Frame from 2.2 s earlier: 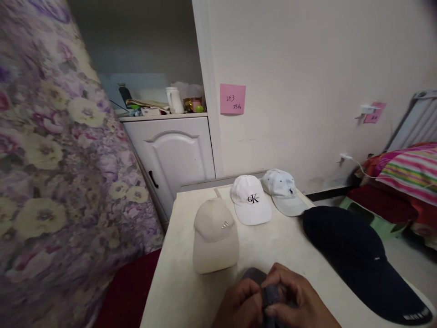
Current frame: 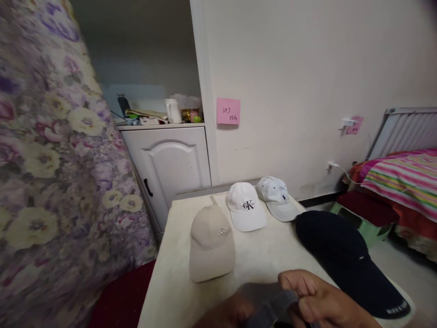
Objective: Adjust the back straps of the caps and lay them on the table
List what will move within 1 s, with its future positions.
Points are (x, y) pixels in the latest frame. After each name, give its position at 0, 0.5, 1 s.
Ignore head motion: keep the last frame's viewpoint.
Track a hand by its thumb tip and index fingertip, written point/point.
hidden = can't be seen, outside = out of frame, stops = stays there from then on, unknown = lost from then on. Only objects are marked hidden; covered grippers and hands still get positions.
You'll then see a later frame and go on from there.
gray cap with white lettering: (268, 308) (274, 288) (278, 276)

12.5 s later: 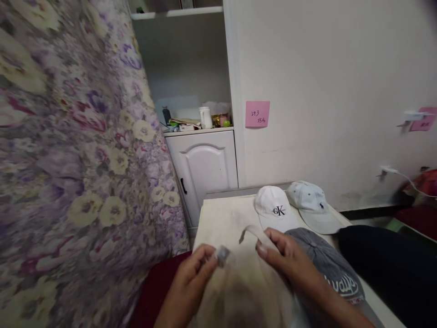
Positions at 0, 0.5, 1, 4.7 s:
beige baseball cap: (244, 293) (244, 288) (263, 299) (258, 302)
left hand: (217, 256)/(217, 265) (222, 255)/(221, 263) (257, 294)/(257, 297) (263, 312)/(255, 309)
right hand: (260, 243)/(259, 249) (270, 267)/(269, 278) (289, 275)/(288, 293) (274, 300)/(282, 324)

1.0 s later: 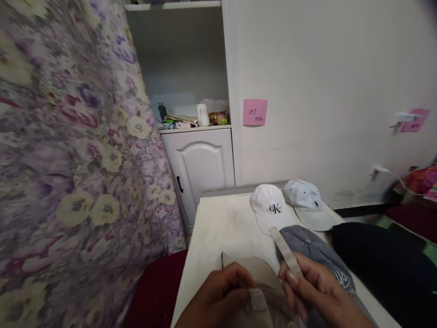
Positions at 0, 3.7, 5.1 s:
left hand: (252, 291)/(252, 295) (258, 309)/(250, 306) (261, 316)/(256, 311)
right hand: (284, 272)/(283, 290) (269, 297)/(277, 321) (275, 315)/(281, 323)

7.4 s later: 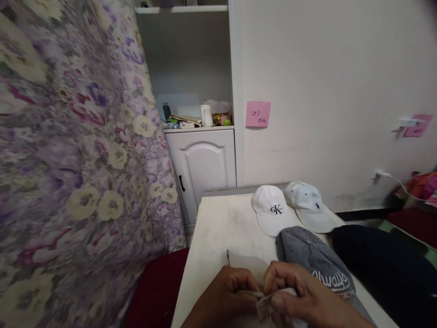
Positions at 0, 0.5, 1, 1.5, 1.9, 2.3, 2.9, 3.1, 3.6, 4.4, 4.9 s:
left hand: (260, 311)/(258, 306) (264, 312)/(257, 311) (263, 306)/(254, 310) (262, 312)/(255, 314) (256, 283)/(250, 313) (268, 311)/(257, 322) (268, 306)/(256, 318) (268, 306)/(255, 317) (266, 304)/(256, 317) (259, 292)/(247, 313) (262, 310)/(255, 314)
right hand: (271, 306)/(271, 303) (274, 302)/(276, 313) (274, 299)/(279, 318) (273, 307)/(275, 315) (273, 304)/(284, 319) (274, 311)/(285, 325) (273, 308)/(278, 322) (271, 306)/(275, 321) (269, 315)/(278, 319) (268, 319)/(276, 316) (274, 295)/(283, 311)

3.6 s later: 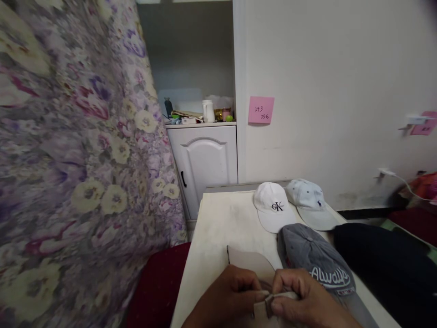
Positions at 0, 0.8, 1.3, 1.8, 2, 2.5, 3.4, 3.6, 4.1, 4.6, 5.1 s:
left hand: (267, 298)/(256, 309) (260, 285)/(248, 306) (263, 303)/(256, 306) outside/(268, 299) (255, 322)/(270, 295) (270, 300)/(263, 301) (260, 272)/(251, 289) (262, 272)/(252, 289) (263, 275)/(253, 290) (263, 279)/(252, 290) (265, 290)/(255, 297)
right hand: (270, 308)/(278, 312) (268, 312)/(276, 309) (275, 289)/(283, 305) (276, 287)/(285, 301) (277, 287)/(284, 302) (273, 281)/(281, 299) (264, 282)/(258, 281) (266, 276)/(261, 280) (274, 271)/(268, 277) unknown

